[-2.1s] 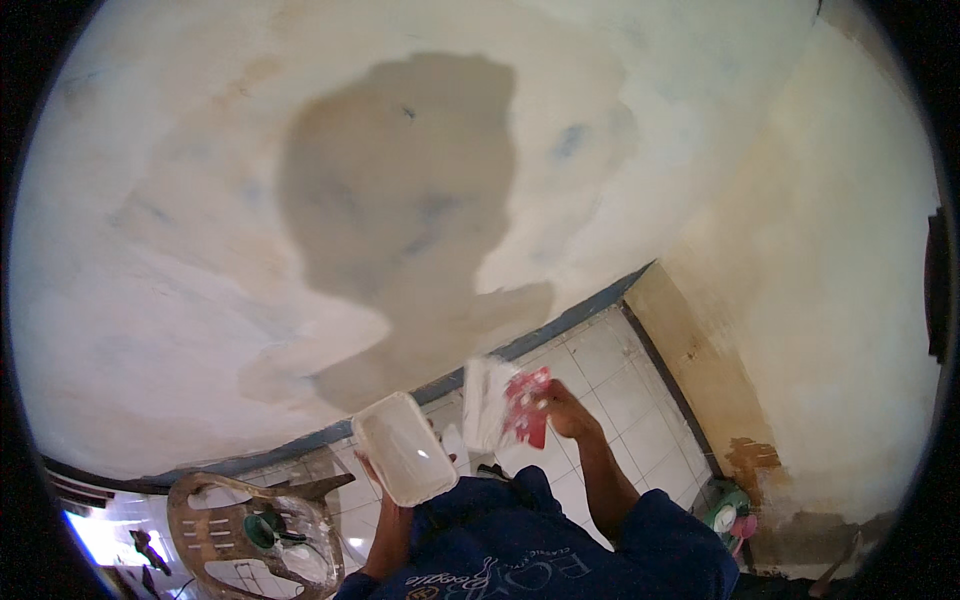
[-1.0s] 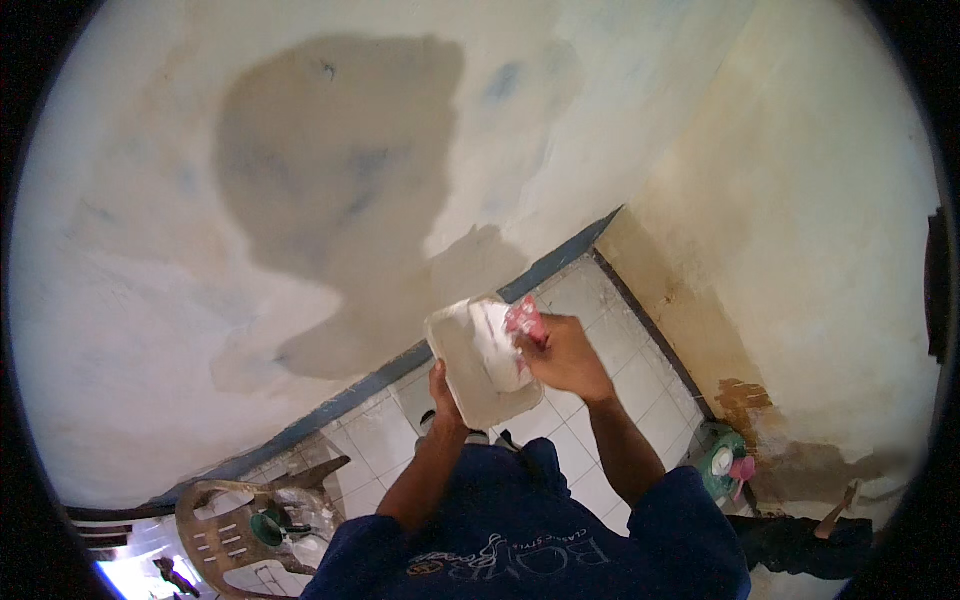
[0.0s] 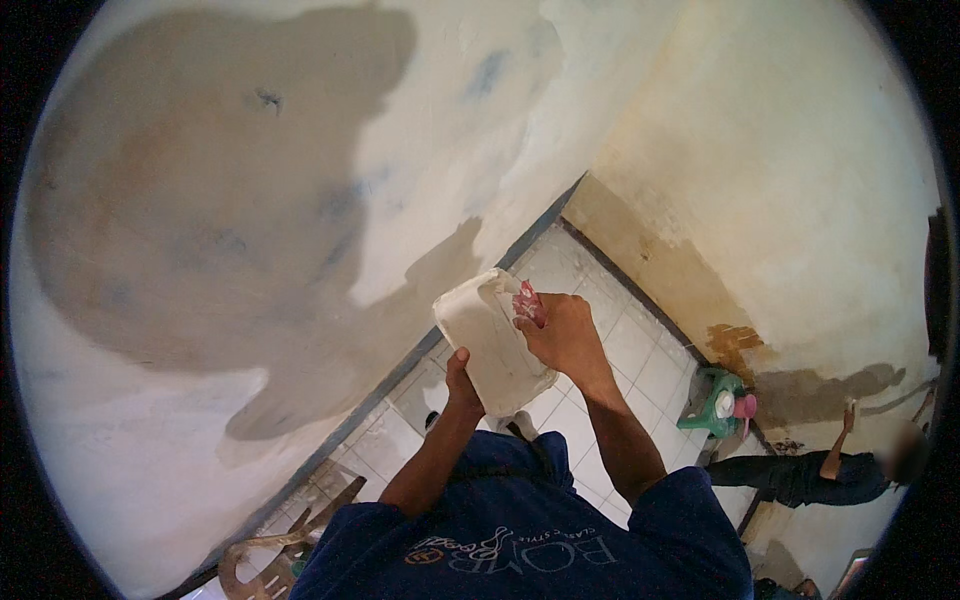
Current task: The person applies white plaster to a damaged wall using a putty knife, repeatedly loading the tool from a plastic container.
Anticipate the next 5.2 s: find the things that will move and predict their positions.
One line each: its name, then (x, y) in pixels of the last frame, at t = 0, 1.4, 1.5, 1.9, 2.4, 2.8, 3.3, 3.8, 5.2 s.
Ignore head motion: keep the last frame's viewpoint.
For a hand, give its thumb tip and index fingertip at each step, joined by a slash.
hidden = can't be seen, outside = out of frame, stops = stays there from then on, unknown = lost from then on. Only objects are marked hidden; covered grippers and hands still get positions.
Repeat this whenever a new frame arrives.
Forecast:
white plastic plaster container: (494, 342) (490, 320) (490, 320) (486, 318) (486, 317) (493, 312) (497, 315) (495, 313) (491, 308)
red putty knife: (522, 306) (500, 297) (499, 297) (522, 297) (534, 288) (526, 276) (497, 285) (526, 283) (513, 279)
left hand: (463, 350)/(489, 320) (470, 330)/(491, 303) (467, 331)/(488, 305) (453, 337)/(476, 292) (440, 333)/(471, 295) (457, 329)/(482, 293) (463, 321)/(489, 291) stops
right hand: (520, 323)/(534, 319) (506, 308)/(509, 302) (504, 309)/(505, 302) (529, 310)/(529, 298) (542, 297)/(549, 293) (530, 287)/(532, 280) (508, 294)/(513, 289) (538, 299)/(544, 293) (521, 290)/(526, 286)

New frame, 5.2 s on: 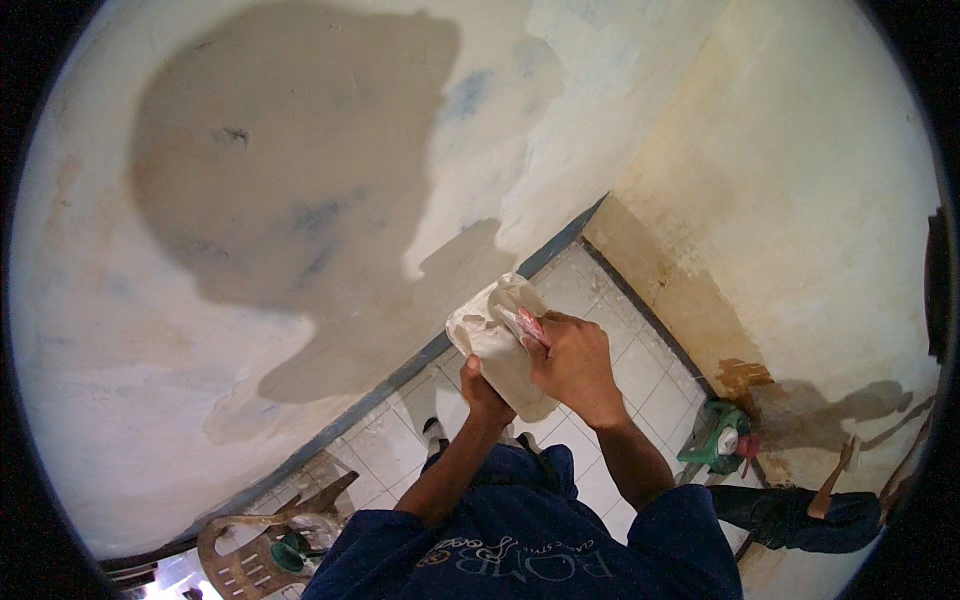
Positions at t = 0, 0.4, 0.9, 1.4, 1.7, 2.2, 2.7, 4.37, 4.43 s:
white plastic plaster container: (504, 346) (507, 349) (510, 349) (514, 345) (511, 345) (520, 343) (522, 341) (392, 439) (387, 441)
red putty knife: (526, 325) (525, 326) (547, 325) (508, 341) (502, 338) (572, 314) (555, 315) (514, 287) (514, 278)
left hand: (472, 359)/(500, 322) (471, 357)/(504, 324) (466, 353)/(496, 316) (462, 354)/(498, 322) (466, 351)/(497, 322) (465, 348)/(494, 312) (471, 345)/(501, 313) (342, 433)/(395, 400) (334, 438)/(387, 405)
right hand: (533, 338)/(539, 334) (532, 343)/(537, 339) (555, 338)/(552, 328) (517, 358)/(528, 353) (512, 354)/(520, 349) (577, 321)/(573, 310) (564, 318)/(562, 309) (521, 283)/(520, 281) (517, 278)/(517, 276)

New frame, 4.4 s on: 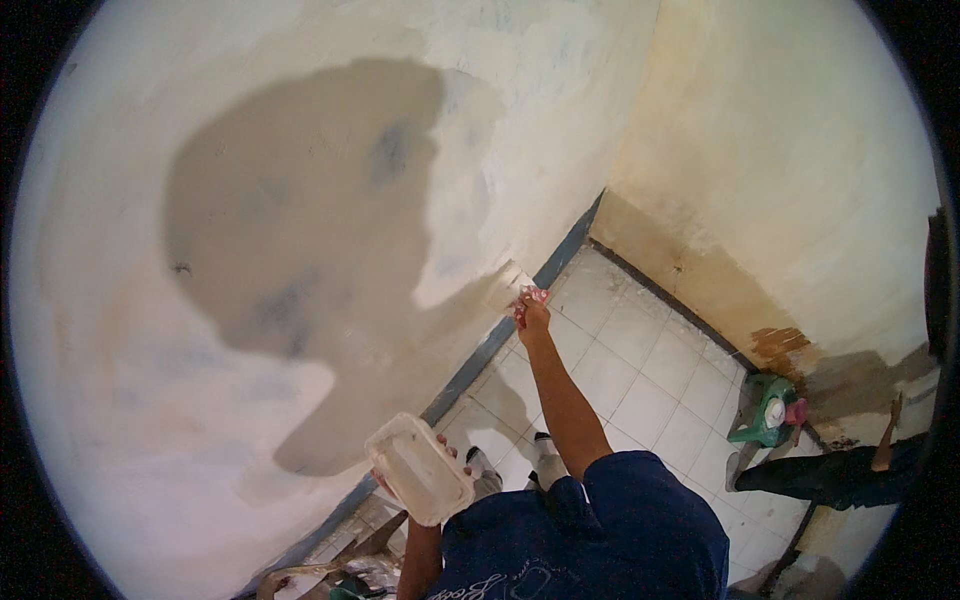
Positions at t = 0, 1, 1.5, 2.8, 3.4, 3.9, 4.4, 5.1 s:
white plastic plaster container: (420, 469) (403, 467) (408, 465) (403, 471) stops
red putty knife: (522, 292) (530, 257) (537, 260) (546, 195) (528, 180) (526, 149) (506, 161) (527, 187)
left hand: (369, 473)/(415, 434) (352, 481)/(389, 442) (359, 475)/(398, 436) (358, 482)/(391, 443) (354, 486)/(390, 444) (357, 482)/(392, 445) (356, 484)/(388, 446) (355, 479)/(392, 439)
right hand: (525, 292)/(525, 290) (516, 257)/(519, 259) (532, 256)/(539, 251) (556, 198)/(558, 191) (550, 173)/(544, 177) (542, 148)/(534, 142) (525, 153)/(517, 171) (543, 167)/(536, 180)

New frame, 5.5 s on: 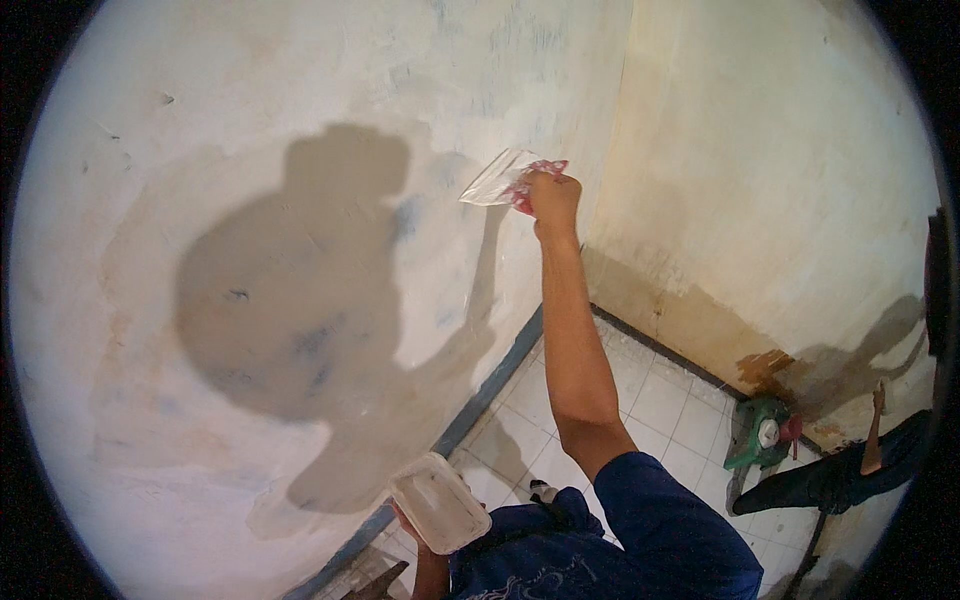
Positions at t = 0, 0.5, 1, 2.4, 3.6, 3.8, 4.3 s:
white plastic plaster container: (439, 502) (436, 500) (434, 501) (425, 493) (419, 492) (413, 498) (404, 503)
red putty knife: (514, 180) (548, 152) (524, 131) (470, 206) (535, 156) (528, 142) (431, 203)
right hand: (532, 171)/(524, 187) (559, 142)/(551, 153) (545, 129)/(539, 142) (481, 214)/(479, 198) (533, 169)/(533, 163) (523, 161)/(524, 159) (440, 223)/(441, 199)

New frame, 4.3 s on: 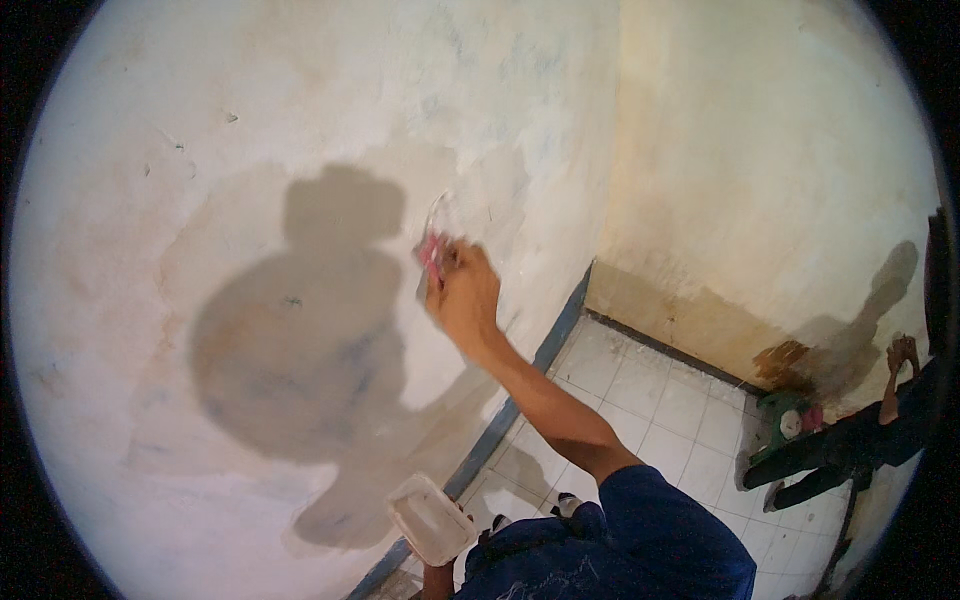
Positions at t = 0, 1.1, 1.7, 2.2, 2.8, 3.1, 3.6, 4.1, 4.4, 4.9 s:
red putty knife: (435, 244) (403, 317) (419, 341) (422, 351) (505, 241) (466, 249) (473, 255) (484, 259) (520, 228) (542, 222)
right hand: (445, 262)/(444, 240) (417, 344)/(412, 318) (440, 348)/(431, 327) (444, 358)/(435, 347) (520, 261)/(515, 236) (471, 280)/(457, 258) (487, 291)/(477, 267) (493, 290)/(485, 270) (524, 253)/(526, 231) (550, 243)/(542, 218)

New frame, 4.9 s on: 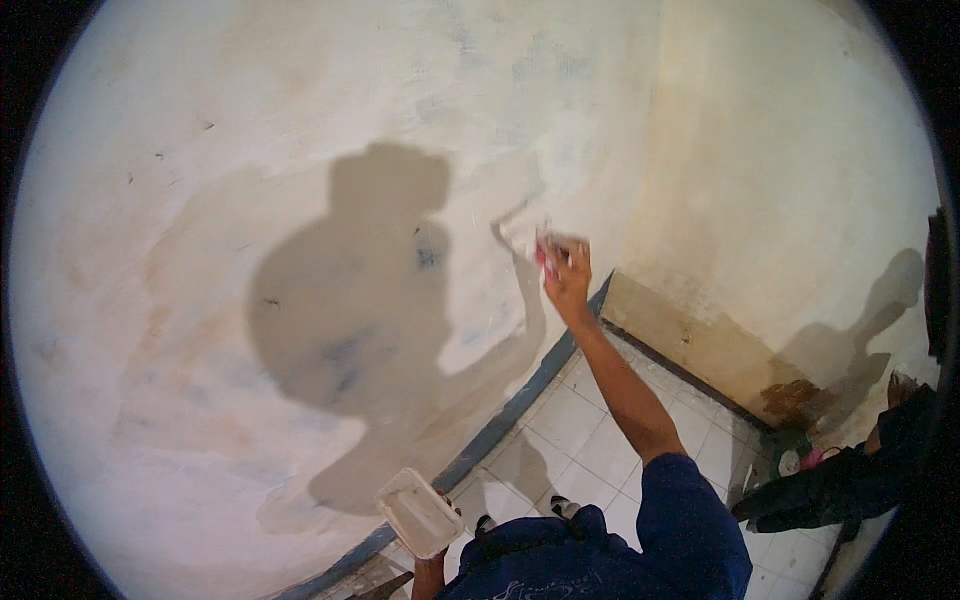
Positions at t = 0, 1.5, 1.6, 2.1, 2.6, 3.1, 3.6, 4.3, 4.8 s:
red putty knife: (537, 240) (536, 284) (522, 222) (523, 277) (520, 291) (520, 318) (533, 223) (540, 307) (534, 285)
left hand: (395, 522)/(419, 490) (415, 525)/(433, 493) (410, 522)/(428, 492) (405, 523)/(423, 497) (394, 523)/(410, 496) (406, 522)/(424, 494) (407, 534)/(425, 502) (412, 526)/(428, 496) (411, 523)/(428, 493)
right hand: (545, 261)/(536, 237) (542, 294)/(538, 274) (530, 252)/(529, 223) (527, 301)/(522, 277) (524, 309)/(520, 292) (526, 334)/(521, 320) (534, 247)/(531, 228) (540, 326)/(542, 310) (531, 305)/(526, 285)

